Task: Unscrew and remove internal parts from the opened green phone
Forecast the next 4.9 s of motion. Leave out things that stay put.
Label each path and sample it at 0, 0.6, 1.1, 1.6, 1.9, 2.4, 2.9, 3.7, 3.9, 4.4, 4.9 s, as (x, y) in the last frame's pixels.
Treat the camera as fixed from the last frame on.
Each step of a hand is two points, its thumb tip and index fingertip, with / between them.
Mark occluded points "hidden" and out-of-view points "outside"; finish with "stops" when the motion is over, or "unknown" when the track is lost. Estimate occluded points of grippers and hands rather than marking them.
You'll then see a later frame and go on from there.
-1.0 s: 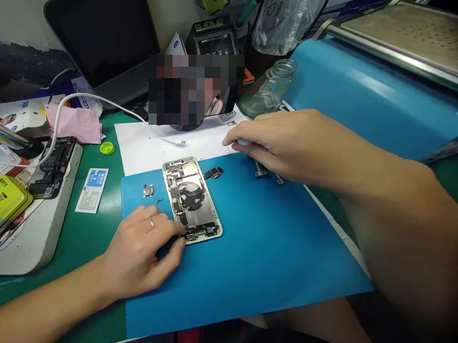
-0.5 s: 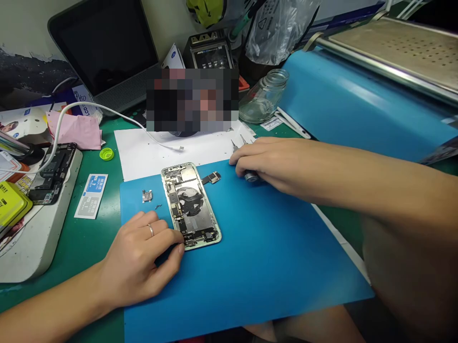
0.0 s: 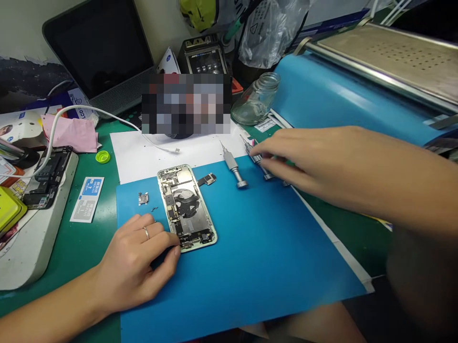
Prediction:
dark precision screwdriver: (258, 159) (258, 159) (266, 159) (306, 210) (288, 216) (276, 214) (191, 224) (207, 221) (204, 219) (198, 222) (194, 215)
left hand: (175, 244)/(179, 250) (173, 244)/(180, 249) (172, 244)/(180, 247) (174, 243)/(180, 248) (174, 241)/(178, 246) (172, 241)/(177, 246) (171, 242)/(168, 251) (169, 238)/(167, 249) (170, 238)/(167, 248) (171, 246)/(168, 251) (162, 254)/(158, 262)

